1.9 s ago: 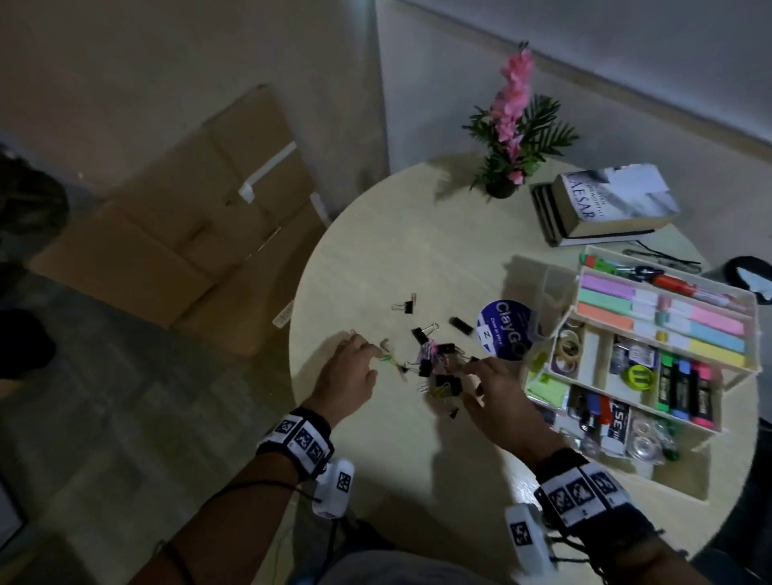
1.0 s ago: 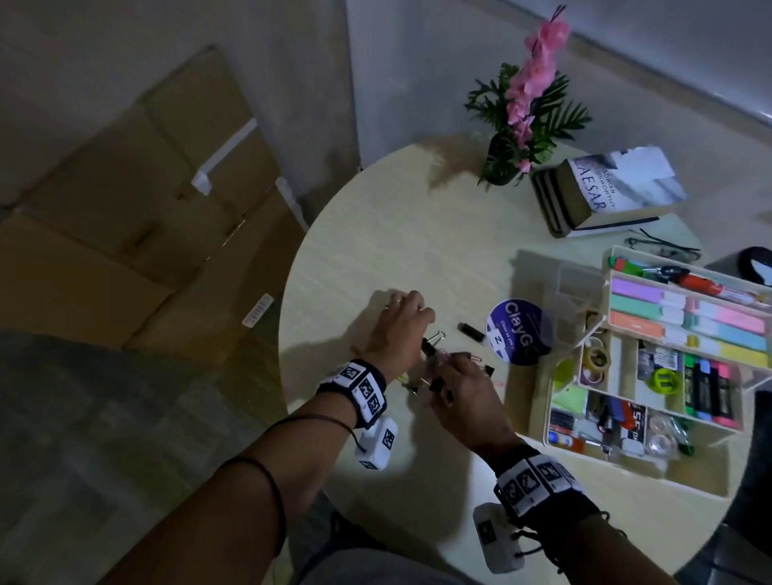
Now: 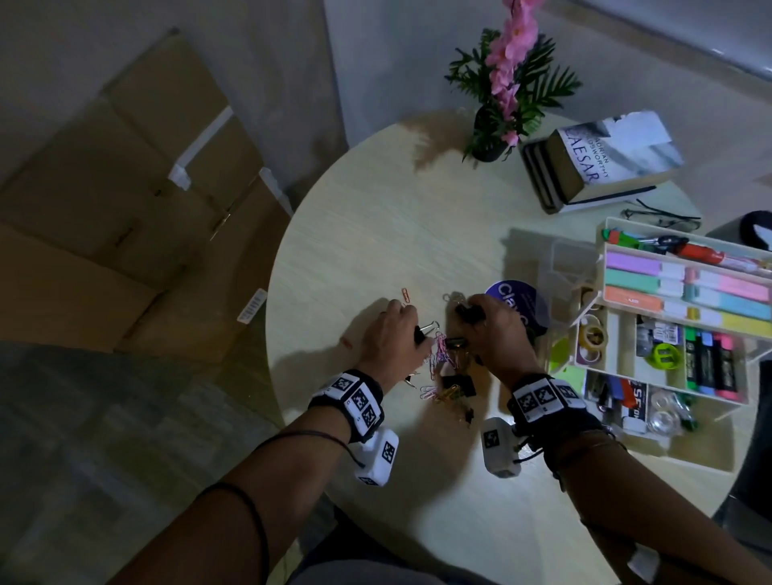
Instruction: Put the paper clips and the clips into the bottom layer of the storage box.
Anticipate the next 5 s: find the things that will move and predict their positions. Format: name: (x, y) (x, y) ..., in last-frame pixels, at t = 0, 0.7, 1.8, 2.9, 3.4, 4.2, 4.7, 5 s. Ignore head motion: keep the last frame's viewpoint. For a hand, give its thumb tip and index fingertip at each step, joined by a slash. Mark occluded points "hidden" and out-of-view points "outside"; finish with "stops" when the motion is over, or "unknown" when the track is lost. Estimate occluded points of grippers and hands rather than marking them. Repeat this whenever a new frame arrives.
black binder clip: (422, 334) (421, 319) (550, 397) (624, 408) (682, 432) hidden hidden hidden
bunch of black binder clips: (469, 314) (482, 323) (610, 408) (728, 448) (679, 448) (666, 438) (675, 450) (675, 450)
left hand: (433, 337)/(413, 326) (433, 321)/(425, 316) (575, 399)/(580, 411) (658, 419)/(654, 420) (704, 449)/(704, 445) (661, 460)/(680, 438) (397, 418)/(406, 407) (413, 404)/(441, 387)
right hand: (462, 317)/(468, 318) (468, 332)/(476, 312) (622, 433)/(622, 404) (739, 475)/(749, 449) (715, 468)/(694, 451) (699, 455)/(683, 449) (531, 384)/(527, 379) (471, 409)/(460, 370)

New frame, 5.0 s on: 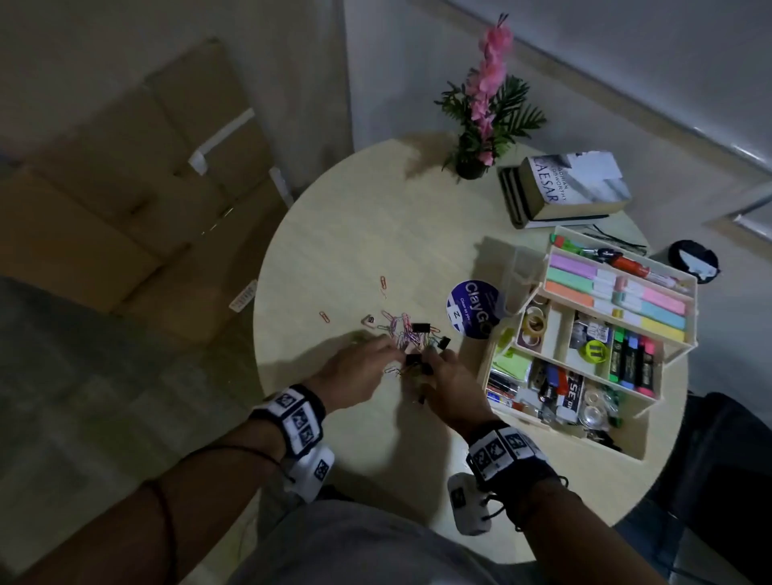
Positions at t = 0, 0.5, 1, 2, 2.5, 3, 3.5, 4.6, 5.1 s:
handful of black binder clips: (417, 362) (425, 371) (428, 374) (439, 344) (497, 368) (577, 410) (609, 428) (608, 439) hidden
black binder clip: (421, 327) (421, 327) (421, 327) (422, 328) (425, 335) (422, 338) (424, 342) (570, 384) (658, 425)
bunch of colored paper clips: (399, 329) (399, 329) (399, 329) hidden hidden hidden hidden hidden (654, 432)
left hand: (376, 373)/(403, 360) (401, 361)/(428, 362) (407, 384)/(422, 368) (420, 331)/(418, 321) (434, 342)/(424, 322) (424, 340)/(419, 333) (423, 351)/(428, 341) (583, 401)/(581, 402) (682, 451)/(675, 443)
right hand: (428, 385)/(422, 350) (431, 382)/(429, 368) (435, 376)/(435, 366) (451, 347)/(446, 348) (474, 368)/(481, 369) (550, 411)/(565, 416) (592, 435)/(611, 442) (635, 457)/(628, 445) (657, 413)/(615, 405)

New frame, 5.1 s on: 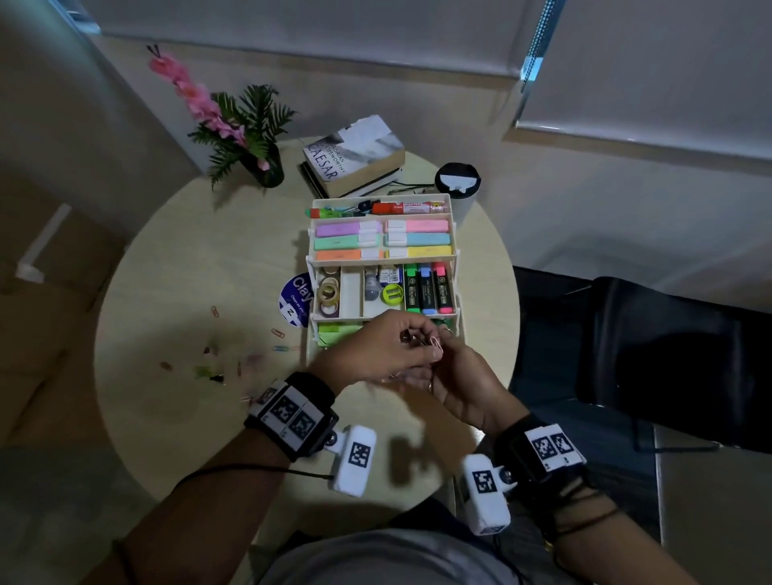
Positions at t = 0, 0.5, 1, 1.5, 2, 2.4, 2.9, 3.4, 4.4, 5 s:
black binder clip: (416, 339) (421, 332) (438, 358) (428, 358) (406, 364) hidden hidden hidden hidden hidden
bunch of colored paper clips: (433, 345) (438, 356) (475, 399) (482, 355) (385, 289) (365, 284) (351, 286) (350, 293) stops
small black binder clip: (270, 408) (270, 408) (270, 408) (270, 408) (270, 408) (270, 408) (270, 408) (270, 408) (280, 387) (315, 354)
small black binder clip: (217, 379) (217, 379) (217, 379) (217, 379) (217, 379) (217, 379) (217, 379) (217, 379) (217, 381) (242, 362)
left hand: (439, 353)/(436, 348) (441, 336)/(432, 332) (441, 370)/(448, 354) (434, 333)/(447, 342) (360, 291)/(380, 300) (335, 296)/(356, 295) (348, 305)/(359, 293) (258, 351)/(273, 331) (215, 387)/(219, 380) (240, 366)/(246, 360)
right hand: (438, 327)/(403, 335) (439, 347)/(441, 367) (457, 378)/(463, 396) (451, 329)/(461, 357) (341, 252)/(340, 273) (336, 257)/(328, 261) (350, 311)/(328, 285) (333, 336)/(321, 337) (270, 399)/(266, 395) (297, 356)/(291, 347)

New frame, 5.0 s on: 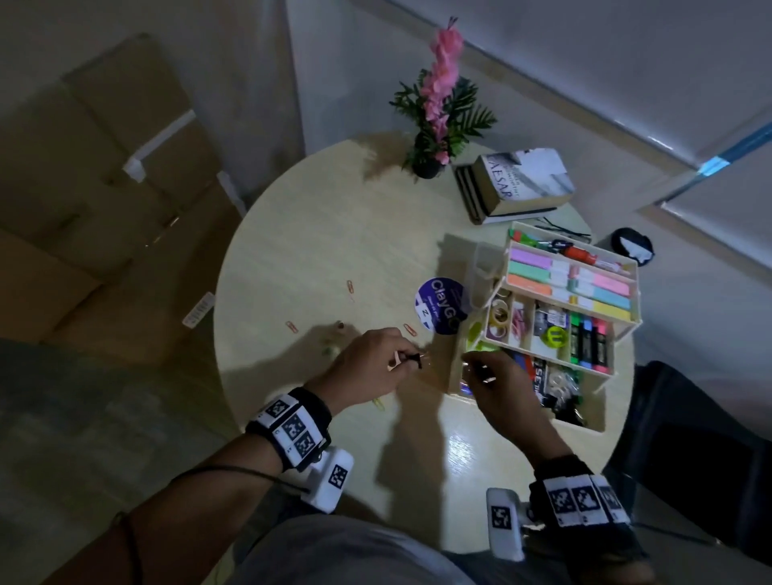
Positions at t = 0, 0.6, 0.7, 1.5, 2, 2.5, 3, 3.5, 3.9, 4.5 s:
small black binder clip: (482, 373) (580, 413) (583, 416) hidden hidden hidden hidden hidden hidden hidden
small black binder clip: (410, 358) (568, 395) (578, 399) hidden hidden hidden hidden hidden hidden hidden
small metal clip: (340, 327) (340, 327) (340, 327) (340, 327) (340, 327) (351, 330) (453, 336) (550, 333) (549, 342) hidden
left hand: (414, 364)/(418, 358) (572, 398)/(559, 404) (583, 401)/(575, 406) (353, 391)/(363, 385) (315, 354)/(327, 338) (353, 337)/(357, 326) (458, 344)/(457, 337) (554, 342)/(557, 335) (546, 346)/(551, 345) (527, 351)/(533, 346)
right hand: (468, 371)/(461, 359) (604, 433)/(578, 410) (608, 437)/(580, 415) (429, 383)/(415, 367) (393, 374)/(381, 366) (411, 376)/(404, 369) (567, 358)/(565, 351) (564, 355)/(556, 351) (571, 358)/(567, 350) (559, 376)/(554, 353)

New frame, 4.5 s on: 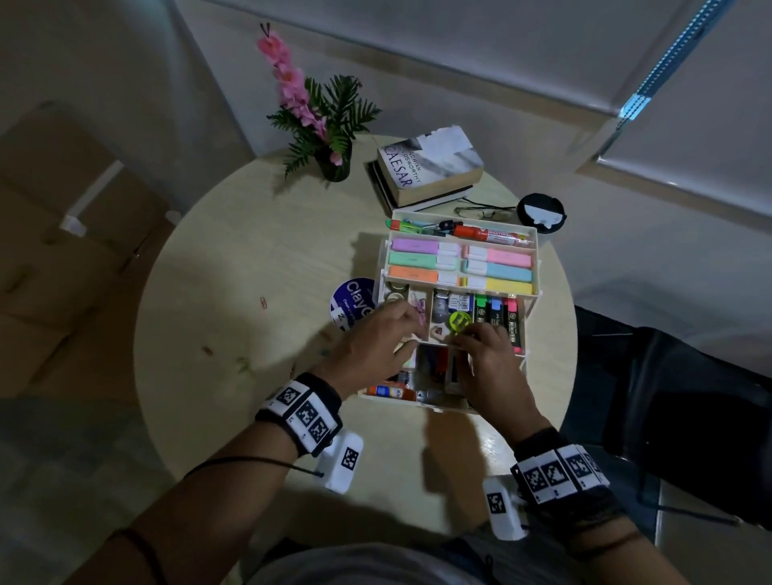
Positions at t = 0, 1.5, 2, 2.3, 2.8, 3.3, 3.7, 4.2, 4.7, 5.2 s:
cluster of colored paper clips: hidden (290, 375) (280, 382) (288, 377) (292, 378) (305, 370) (321, 367) (415, 311) (417, 311) (410, 314)
left hand: (414, 343)/(423, 336) (290, 349)/(288, 313) (267, 418)/(272, 356) (278, 392)/(286, 356) (272, 379)/(281, 376) (289, 370)/(285, 372) (310, 373)/(313, 361) (347, 366)/(352, 348) (276, 377)/(282, 361) (256, 399)/(262, 368)
right hand: (462, 363)/(454, 340) (298, 385)/(309, 352) (279, 428)/(285, 367) (299, 400)/(292, 378) (300, 383)/(295, 377) (312, 373)/(295, 377) (320, 344)/(298, 353) (415, 316)/(413, 312) (430, 332)/(421, 309) (299, 414)/(300, 396)

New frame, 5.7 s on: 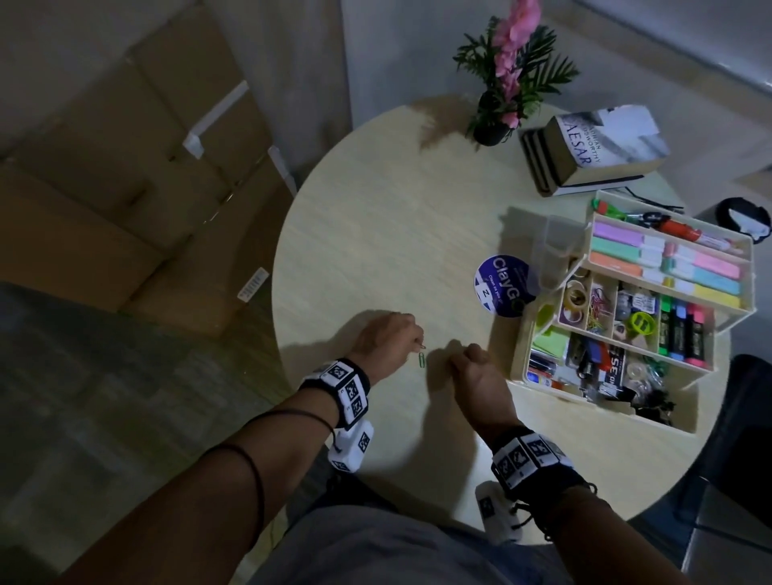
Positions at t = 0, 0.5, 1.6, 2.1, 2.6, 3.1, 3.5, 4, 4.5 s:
few colored paper clips: (420, 352) (429, 337) (416, 353) (421, 338) (424, 355) (423, 357) (454, 342) (499, 319) (594, 305)
left hand: (417, 342)/(414, 345) (432, 331)/(426, 333) (407, 351)/(405, 350) (418, 342)/(413, 344) (429, 353)/(435, 339) (419, 364)/(418, 364) (421, 350)/(422, 351) (500, 325)/(502, 325) (593, 310)/(594, 303)
right hand: (460, 374)/(453, 365) (467, 341)/(457, 340) (464, 384)/(456, 380) (475, 372)/(478, 378) (479, 351)/(471, 368) (462, 380)/(456, 384) (456, 380)/(468, 390) (616, 316)/(617, 331) (621, 308)/(624, 305)

